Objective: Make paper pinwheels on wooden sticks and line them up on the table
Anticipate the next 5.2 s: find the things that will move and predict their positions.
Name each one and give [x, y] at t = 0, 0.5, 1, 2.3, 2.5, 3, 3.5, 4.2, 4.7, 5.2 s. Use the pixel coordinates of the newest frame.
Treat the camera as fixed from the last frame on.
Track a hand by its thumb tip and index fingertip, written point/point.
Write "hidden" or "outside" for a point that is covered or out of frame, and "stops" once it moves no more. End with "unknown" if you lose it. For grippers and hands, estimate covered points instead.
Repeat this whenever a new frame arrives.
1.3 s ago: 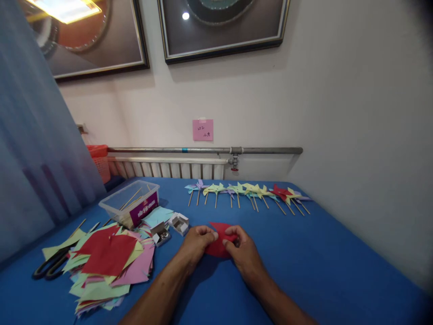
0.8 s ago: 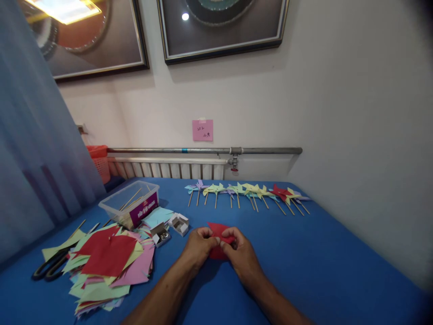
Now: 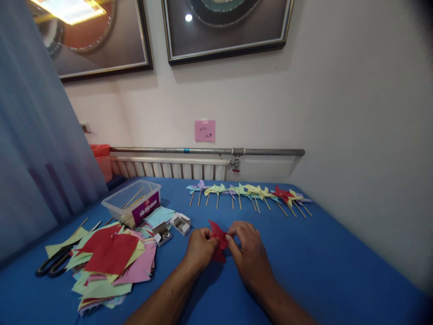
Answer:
red paper pinwheel: [220, 241] [219, 239] [223, 239] [221, 246] [221, 247] [222, 246] [219, 247] [220, 239] [218, 239] [212, 232]
right hand: [230, 234]/[228, 238] [227, 233]/[223, 233] [229, 231]/[228, 231] [224, 234]/[220, 232] [225, 234]/[220, 229] [227, 233]/[224, 229] [225, 235]/[219, 231] [220, 234]/[218, 234] [223, 235]/[221, 230] [219, 246]/[211, 239]

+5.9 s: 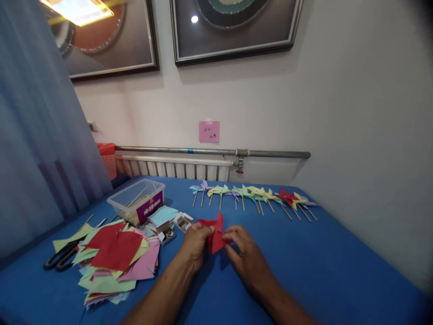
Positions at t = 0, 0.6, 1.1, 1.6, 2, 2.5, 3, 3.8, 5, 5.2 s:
red paper pinwheel: [216, 233] [221, 234] [224, 238] [225, 241] [230, 238] [228, 239] [228, 238] [230, 237] [226, 238] [225, 238]
left hand: [218, 227]/[209, 230] [225, 233]/[222, 232] [227, 241]/[225, 240] [231, 243]/[224, 245] [230, 239]/[223, 241] [227, 243]/[222, 242] [227, 237]/[222, 240] [228, 236]/[222, 239] [230, 243]/[225, 241] [228, 243]/[224, 242]
right hand: [227, 244]/[221, 242] [224, 236]/[230, 246] [223, 236]/[226, 231] [224, 238]/[225, 240] [225, 233]/[226, 237] [225, 235]/[225, 238] [224, 235]/[225, 238] [224, 237]/[224, 238] stops

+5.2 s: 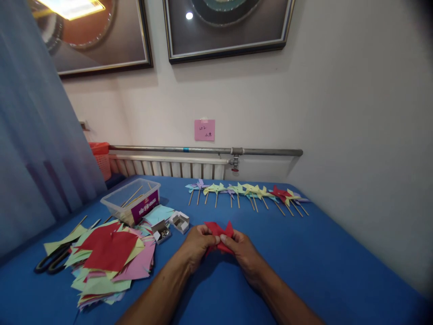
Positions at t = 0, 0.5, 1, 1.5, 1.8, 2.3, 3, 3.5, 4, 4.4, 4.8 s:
left hand: [223, 240]/[218, 239] [221, 237]/[216, 236] [218, 231]/[214, 231] [176, 214]/[178, 215] [166, 216]/[168, 221] [168, 227]/[169, 228] [167, 226]/[167, 229] [169, 223]/[172, 224] [200, 240]/[202, 242] [202, 238]/[203, 241] [203, 238]/[204, 242]
right hand: [217, 235]/[216, 236] [216, 234]/[215, 235] [216, 235]/[215, 236] [224, 229]/[225, 231] [221, 233]/[221, 232] stops

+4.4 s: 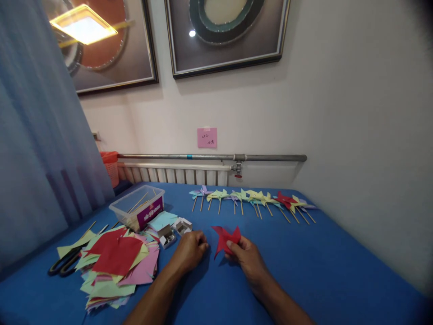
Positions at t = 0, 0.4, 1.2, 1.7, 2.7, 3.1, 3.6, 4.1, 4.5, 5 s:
left hand: [205, 244]/[206, 248] [206, 244]/[207, 249] [222, 244]/[219, 242] [224, 244]/[220, 245] [219, 245]/[219, 247] stops
right hand: [224, 239]/[225, 239] [223, 240]/[225, 240] [224, 238]/[224, 238] [218, 243]/[218, 241] [220, 243]/[219, 243] [219, 243]/[220, 242] [219, 243]/[219, 243] stops

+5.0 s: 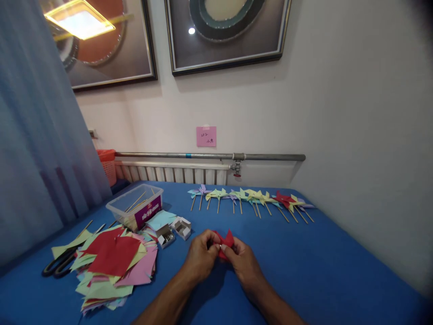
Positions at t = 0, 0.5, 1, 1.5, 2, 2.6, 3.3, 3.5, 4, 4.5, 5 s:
red paper pinwheel: [224, 244] [224, 243] [222, 241] [220, 242] [222, 242] [219, 247] [217, 246] [222, 243] [233, 237] stops
wooden stick: hidden hidden hidden hidden hidden hidden hidden hidden [194, 207] [217, 234] [220, 242]
left hand: [219, 247]/[219, 246] [219, 245]/[219, 239] [219, 237]/[212, 221] [226, 247]/[220, 248] [223, 245]/[221, 245] [148, 191]/[146, 193] unknown

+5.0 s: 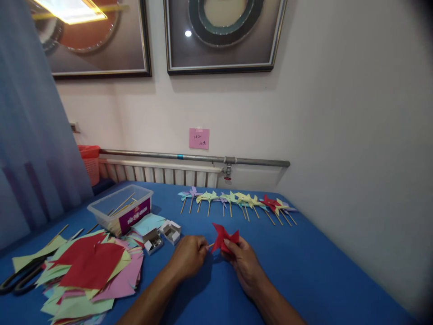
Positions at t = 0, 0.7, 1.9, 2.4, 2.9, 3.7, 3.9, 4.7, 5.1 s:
red paper pinwheel: [225, 240] [227, 239] [225, 239] [226, 238] [227, 238] [227, 237] [227, 237] [220, 224] [218, 221]
right hand: [222, 238]/[225, 238] [224, 237]/[226, 237] [223, 237]/[225, 237] [224, 236]/[226, 236] [224, 235]/[228, 236] [225, 235]/[228, 235] [224, 235]/[228, 236] [236, 226]/[237, 229] [229, 230]/[230, 226]

